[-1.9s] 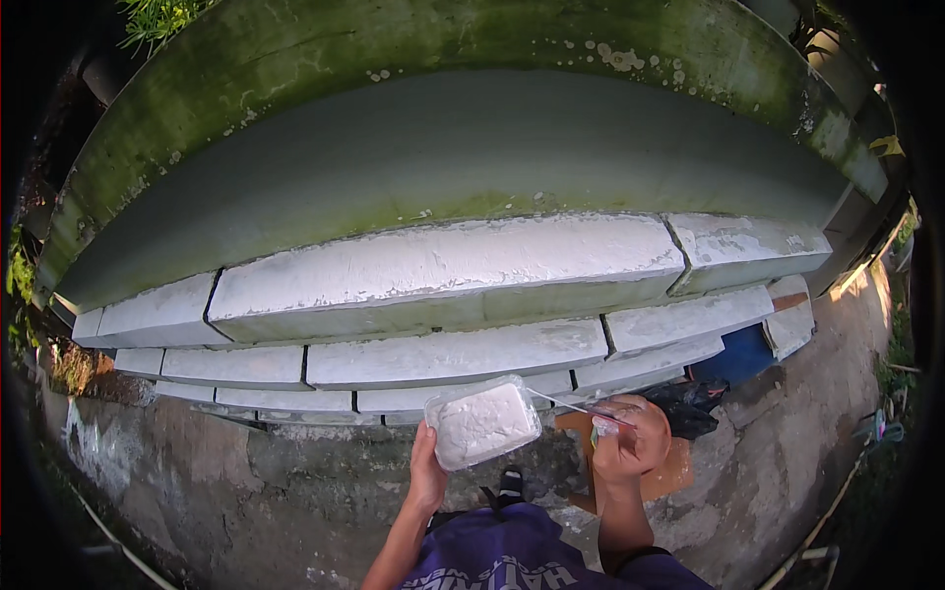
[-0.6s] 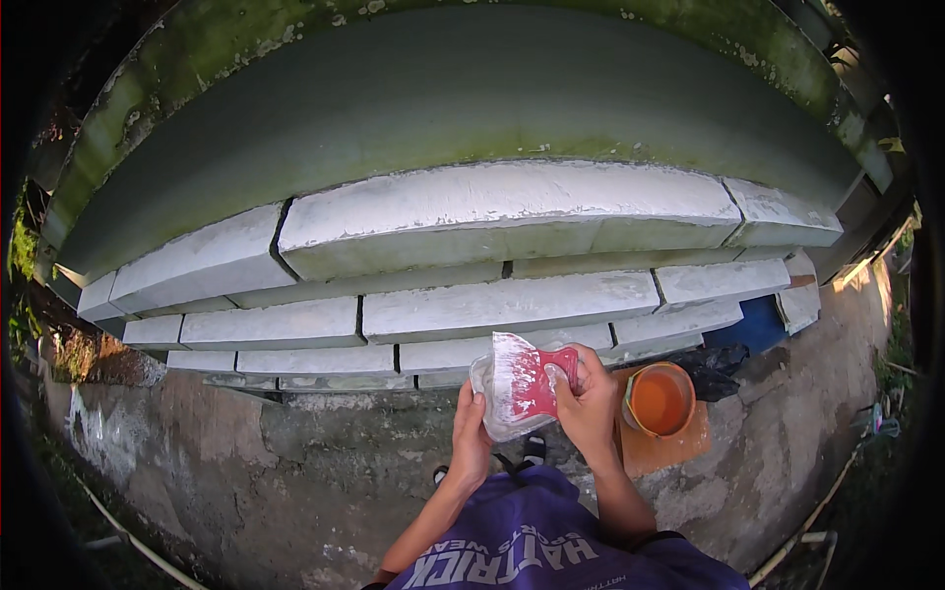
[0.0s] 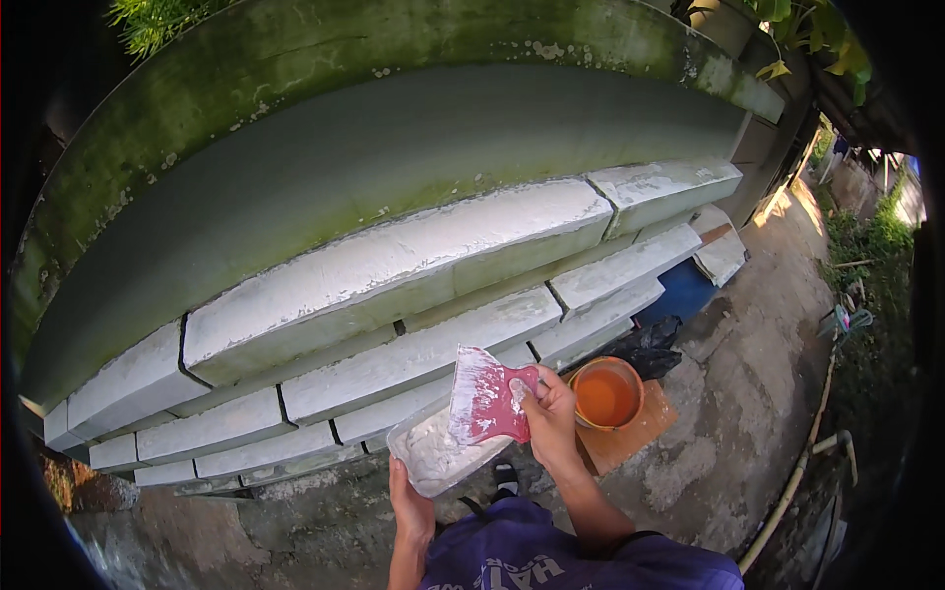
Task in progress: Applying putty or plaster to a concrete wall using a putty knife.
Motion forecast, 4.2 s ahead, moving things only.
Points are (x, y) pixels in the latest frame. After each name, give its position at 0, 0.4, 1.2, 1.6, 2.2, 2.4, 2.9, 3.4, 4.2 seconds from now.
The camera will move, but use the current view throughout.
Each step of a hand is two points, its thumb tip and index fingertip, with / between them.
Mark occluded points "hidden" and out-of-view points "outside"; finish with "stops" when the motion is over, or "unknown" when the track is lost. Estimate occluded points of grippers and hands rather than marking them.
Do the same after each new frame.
clear plastic tub of white putty: (440, 447) (473, 430) (458, 425) (439, 433) (415, 444) stops
red putty knife: (489, 398) (544, 381) (552, 296) (487, 221) (429, 236) (444, 229) (393, 236) (393, 231) (424, 229)
left hand: (391, 458)/(408, 435) (414, 443)/(433, 422) (407, 450)/(417, 431) (386, 459)/(400, 437) (363, 471)/(379, 448) (361, 469)/(378, 446) unknown
right hand: (515, 389)/(516, 369) (568, 374)/(573, 357) (587, 286)/(591, 273) (527, 214)/(539, 189) (460, 226)/(474, 196) (477, 219)/(492, 189) (424, 226)/(438, 188) (419, 229)/(427, 187) (450, 237)/(462, 192)

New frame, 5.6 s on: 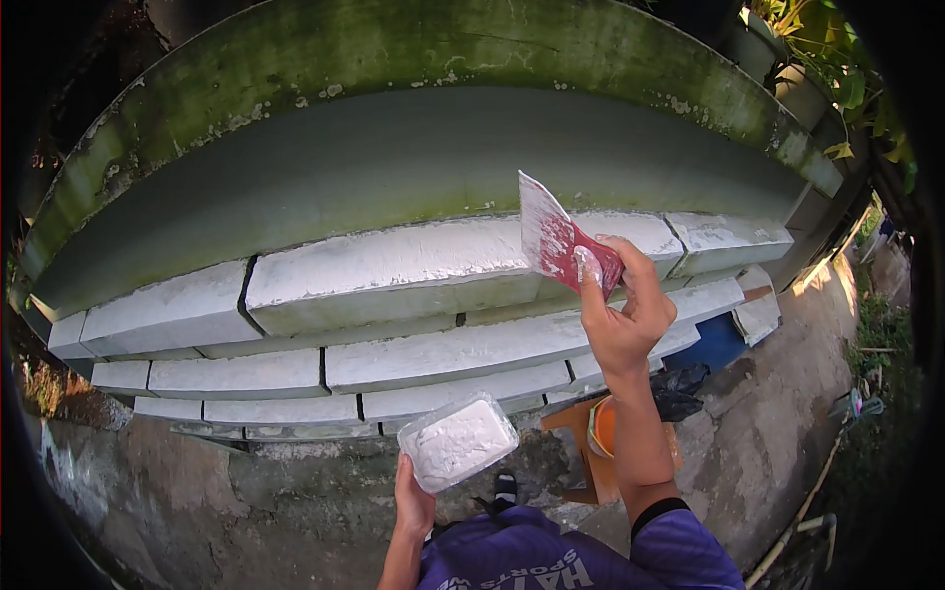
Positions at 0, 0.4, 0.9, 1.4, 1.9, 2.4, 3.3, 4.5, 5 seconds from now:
clear plastic tub of white putty: hidden (461, 444) (461, 445) (461, 446) (446, 450) (446, 449) (430, 451) (445, 442) (446, 443)
red putty knife: (558, 242) (572, 244) (578, 250) (597, 253) (453, 321) (507, 304) (427, 314) (603, 283) (604, 272)
right hand: (587, 265)/(605, 239) (600, 270)/(618, 248) (613, 274)/(627, 255) (621, 283)/(637, 267) (483, 364)/(489, 365) (521, 345)/(515, 333) (440, 355)/(433, 342) (615, 313)/(614, 298) (616, 302)/(614, 288)

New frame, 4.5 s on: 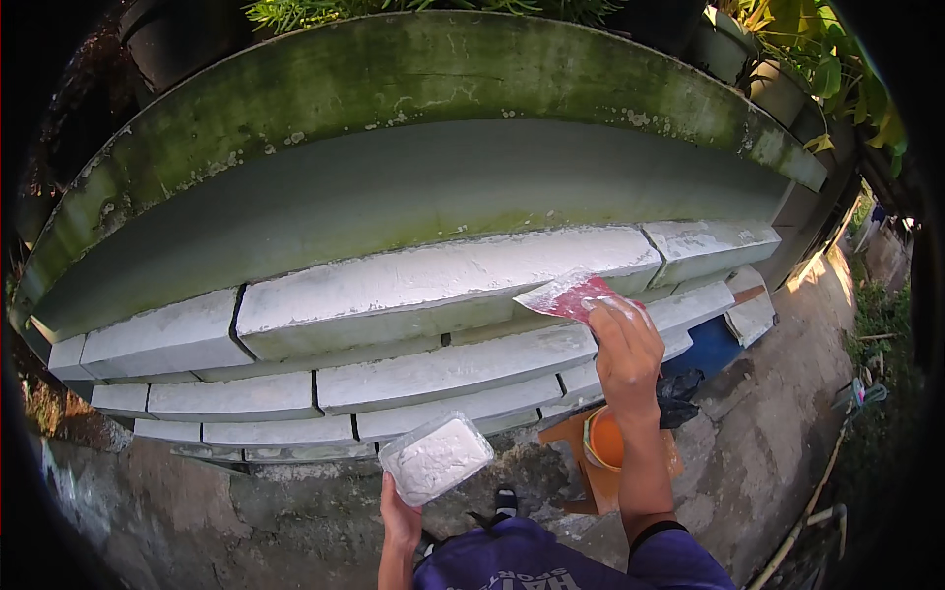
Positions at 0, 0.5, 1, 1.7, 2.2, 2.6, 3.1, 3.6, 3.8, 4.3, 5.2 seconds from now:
clear plastic tub of white putty: (436, 459) (437, 460) (433, 465) (416, 471) (413, 467) (407, 477) (419, 465) (427, 459) (429, 463) (425, 465) (433, 460)
red putty knife: (573, 298) (573, 287) (534, 301) (434, 325) (416, 310) (292, 340) (460, 308) (505, 304) (500, 313) (495, 310) (571, 283)
left hand: (383, 473)/(402, 454) (382, 474)/(402, 455) (379, 479)/(398, 461) (365, 487)/(384, 468) (362, 483)/(381, 464) (362, 486)/(380, 467) (366, 482)/(385, 463) (374, 473)/(394, 456) stops
right hand: (588, 327)/(584, 312) (588, 316)/(584, 302) (543, 335)/(545, 328) (450, 362)/(448, 351) (428, 351)/(426, 336) (301, 381)/(284, 364) (474, 350)/(460, 328) (536, 336)/(532, 319) (522, 351)/(514, 332) (517, 350)/(509, 335) (602, 308)/(597, 293)

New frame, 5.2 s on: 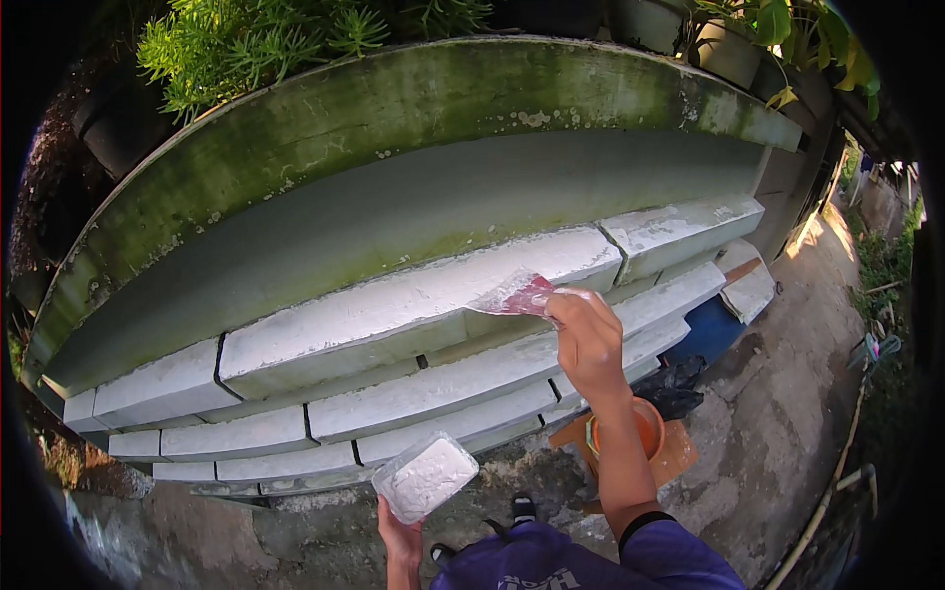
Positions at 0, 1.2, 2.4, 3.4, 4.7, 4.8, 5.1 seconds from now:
clear plastic tub of white putty: (425, 478) (422, 479) (423, 479) (406, 497) (358, 519) stops
red putty knife: (521, 296) (498, 314) (453, 343) (444, 341) (250, 394) (241, 405) (251, 391)
left hand: (374, 496)/(392, 477) (372, 498)/(392, 479) (371, 498)/(391, 479) (360, 517)/(379, 498) (318, 542)/(335, 521) stops
right hand: (559, 318)/(548, 304) (525, 347)/(524, 342) (466, 386)/(462, 381) (460, 379)/(462, 386) (281, 412)/(259, 405) (274, 424)/(252, 419) (287, 412)/(264, 409)

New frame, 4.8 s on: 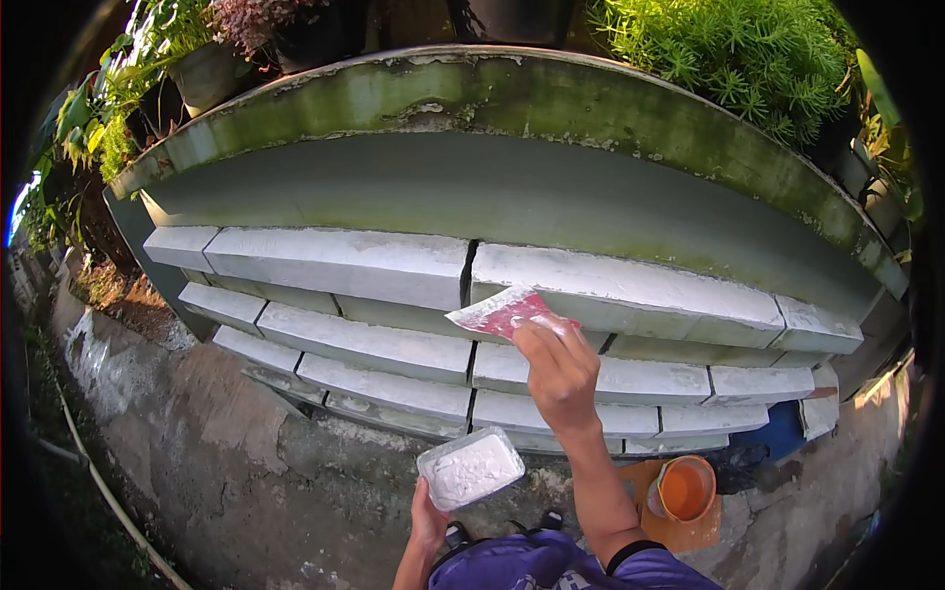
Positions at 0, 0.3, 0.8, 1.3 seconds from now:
red putty knife: (503, 313) (533, 304) (544, 314) (583, 303)
right hand: (528, 344)/(518, 330) (558, 336)/(551, 325) (571, 340)/(560, 333) (581, 341)/(567, 325)

